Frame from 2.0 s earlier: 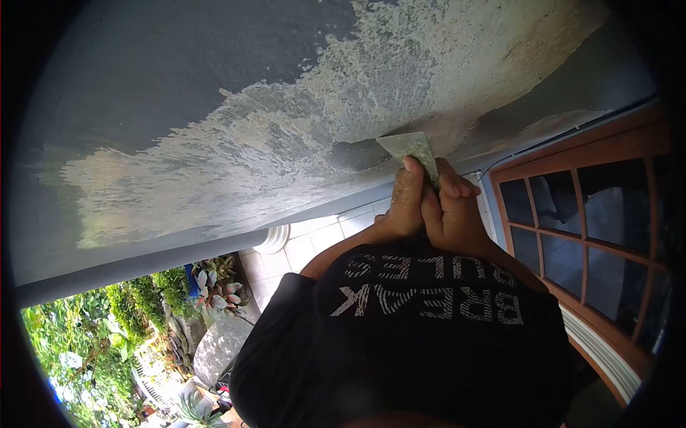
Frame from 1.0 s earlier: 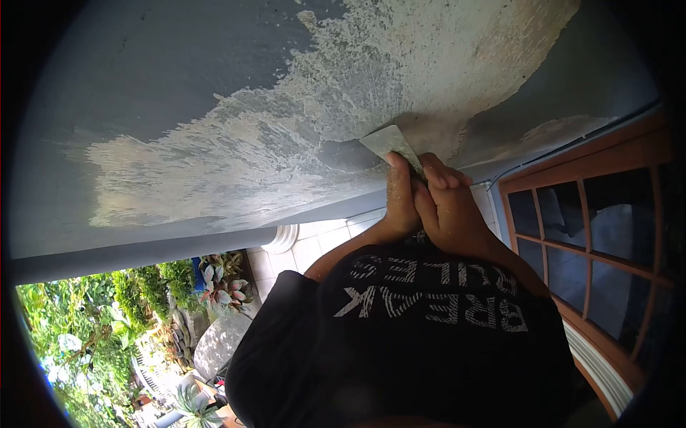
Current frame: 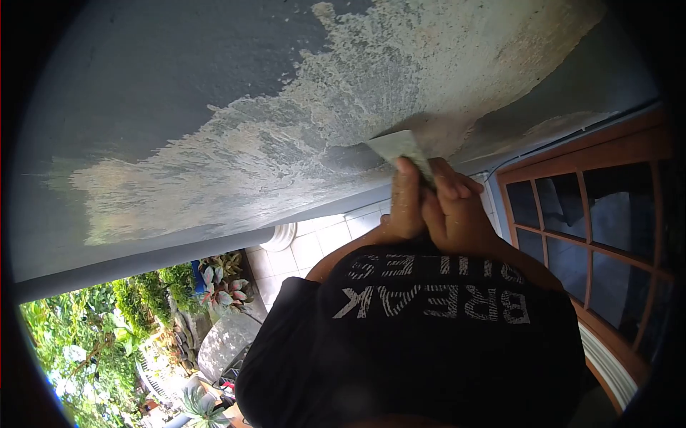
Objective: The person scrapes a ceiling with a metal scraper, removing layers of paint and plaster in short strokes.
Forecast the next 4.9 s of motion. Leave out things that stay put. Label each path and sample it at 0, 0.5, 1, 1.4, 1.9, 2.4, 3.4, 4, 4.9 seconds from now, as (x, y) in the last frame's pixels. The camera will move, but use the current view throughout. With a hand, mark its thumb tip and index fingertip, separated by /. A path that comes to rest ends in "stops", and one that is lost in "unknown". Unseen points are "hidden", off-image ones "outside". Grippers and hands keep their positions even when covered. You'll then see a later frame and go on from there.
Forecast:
metal scraper: (400, 149) (389, 150) (381, 151) (413, 147) (383, 149) (392, 148) (412, 145) (407, 146) (360, 153)
left hand: (383, 162)/(441, 195) (379, 163)/(439, 192) (376, 164)/(436, 195) (398, 159)/(451, 197) (373, 165)/(432, 192) (380, 164)/(437, 199) (396, 158)/(448, 195) (393, 159)/(446, 192) (355, 167)/(420, 195)
right hand: (425, 201)/(416, 176) (419, 200)/(412, 173) (417, 201)/(408, 176) (431, 201)/(427, 183) (416, 198)/(411, 177) (421, 204)/(411, 179) (429, 200)/(424, 176) (428, 199)/(421, 174) (401, 198)/(390, 172)

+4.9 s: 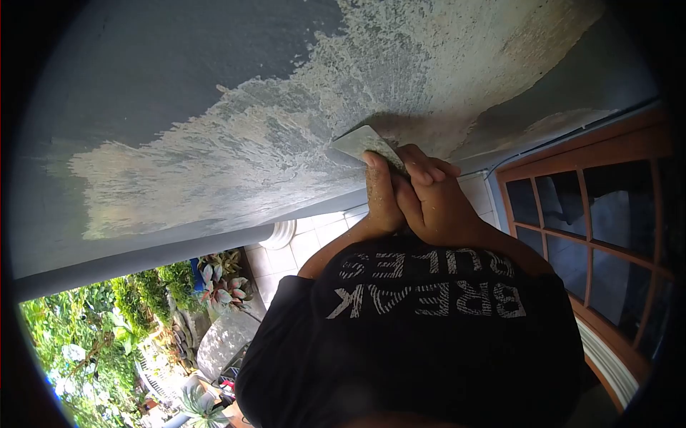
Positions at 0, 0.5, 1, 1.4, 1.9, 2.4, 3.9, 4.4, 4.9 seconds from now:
metal scraper: (364, 144) (410, 141) (399, 138) (403, 137) (386, 143) (402, 141) (385, 140) (396, 141) (402, 137)
left hand: (360, 158)/(425, 187) (396, 153)/(453, 191) (390, 153)/(443, 189) (397, 151)/(451, 190) (376, 155)/(439, 185) (392, 154)/(450, 190) (381, 155)/(438, 195) (388, 152)/(442, 193) (395, 151)/(449, 190)
right hand: (405, 191)/(395, 165) (426, 193)/(418, 169) (427, 194)/(421, 171) (430, 192)/(427, 171) (421, 192)/(411, 166) (432, 195)/(421, 168) (417, 192)/(414, 175) (422, 192)/(418, 170) (428, 191)/(424, 168)

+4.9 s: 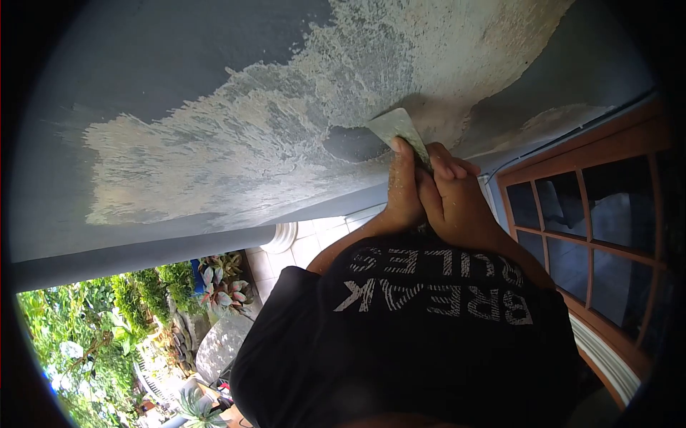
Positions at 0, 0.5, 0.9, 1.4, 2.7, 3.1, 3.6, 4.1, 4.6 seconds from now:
metal scraper: (397, 128) (365, 134) (359, 135) (405, 129) (377, 131) (394, 128) (380, 128) (394, 128) (404, 131)
left hand: (389, 140)/(443, 178) (364, 141)/(423, 169) (355, 147)/(416, 177) (393, 139)/(448, 174) (358, 144)/(428, 183) (377, 141)/(441, 184) (359, 144)/(424, 181) (386, 139)/(442, 161) (399, 148)/(446, 172)
right hand: (422, 180)/(418, 159) (409, 183)/(401, 164) (396, 182)/(392, 159) (424, 183)/(418, 167) (426, 191)/(416, 176) (429, 192)/(419, 172) (419, 190)/(418, 187) (422, 180)/(411, 170) (422, 187)/(412, 171)

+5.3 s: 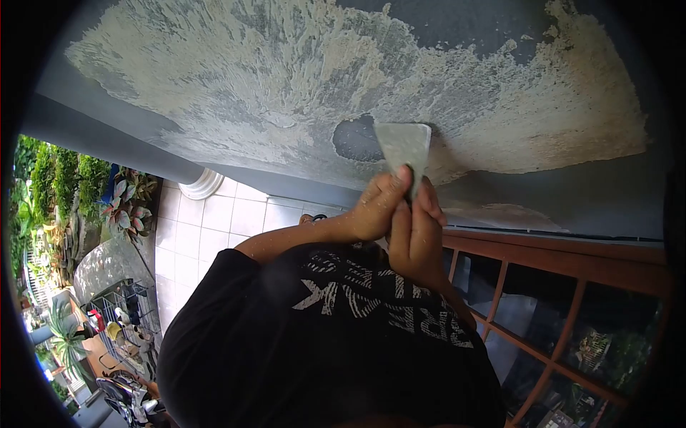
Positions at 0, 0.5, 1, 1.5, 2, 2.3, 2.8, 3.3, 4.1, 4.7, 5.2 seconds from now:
metal scraper: (405, 150) (379, 130) (414, 153) (406, 154) (408, 150) (407, 150) (386, 134) (407, 149) (401, 145) stops
left hand: (400, 166)/(423, 207) (372, 148)/(400, 196) (409, 167)/(423, 215) (401, 169)/(419, 215) (405, 168)/(421, 214) (403, 166)/(421, 211) (382, 154)/(407, 198) (402, 164)/(421, 209) stops
right hand: (398, 208)/(403, 182) (377, 199)/(386, 168) (398, 212)/(402, 186) (396, 216)/(399, 194) (397, 211)/(398, 185) (401, 213)/(403, 185) (389, 200)/(392, 170) (401, 209)/(400, 187) (398, 209)/(398, 184) (394, 214)/(398, 187) (395, 207)/(397, 188)

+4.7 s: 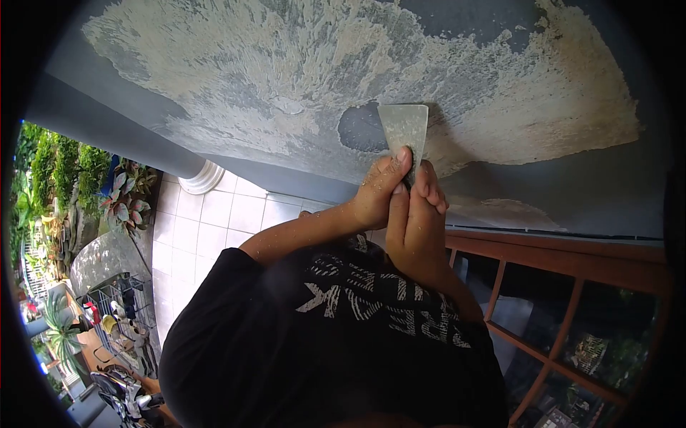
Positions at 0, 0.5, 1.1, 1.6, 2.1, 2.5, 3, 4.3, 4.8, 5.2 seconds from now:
metal scraper: (405, 131) (405, 130) (405, 129) (405, 128) (411, 133) (405, 128) (407, 130) (407, 124) (378, 117) (389, 119)
left hand: (404, 150)/(419, 195) (403, 145)/(420, 190) (406, 142)/(423, 186) (407, 144)/(425, 189) (407, 143)/(425, 190) (407, 141)/(424, 185) (408, 146)/(423, 190) (406, 140)/(428, 186) (375, 136)/(405, 180) (387, 135)/(413, 176)
right hand: (397, 198)/(402, 173) (398, 191)/(401, 173) (404, 187)/(402, 175) (405, 188)/(406, 168) (405, 190)/(405, 176) (402, 186)/(406, 166) (403, 192)/(403, 179) (409, 187)/(413, 164) (386, 184)/(391, 162) (393, 181)/(398, 159)

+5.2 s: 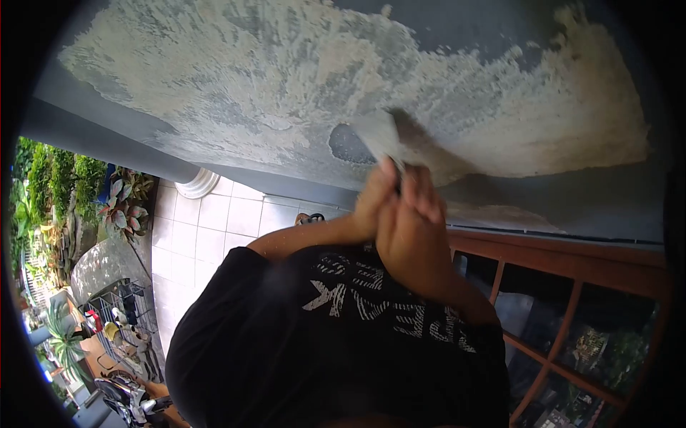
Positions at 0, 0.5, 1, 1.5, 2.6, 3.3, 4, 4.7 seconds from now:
metal scraper: (381, 137) (403, 145) (396, 143) (374, 133) (397, 143) (402, 147) (405, 148) (394, 142)
left hand: (378, 155)/(406, 199) (402, 161)/(424, 210) (391, 155)/(418, 205) (373, 151)/(401, 205) (392, 160)/(412, 212) (397, 164)/(416, 215) (402, 166)/(420, 217) (388, 159)/(411, 212)
right hand: (385, 203)/(390, 179) (400, 210)/(404, 183) (401, 213)/(396, 196) (384, 210)/(384, 184) (394, 216)/(397, 185) (398, 219)/(399, 193) (400, 222)/(403, 194) (396, 215)/(403, 179)

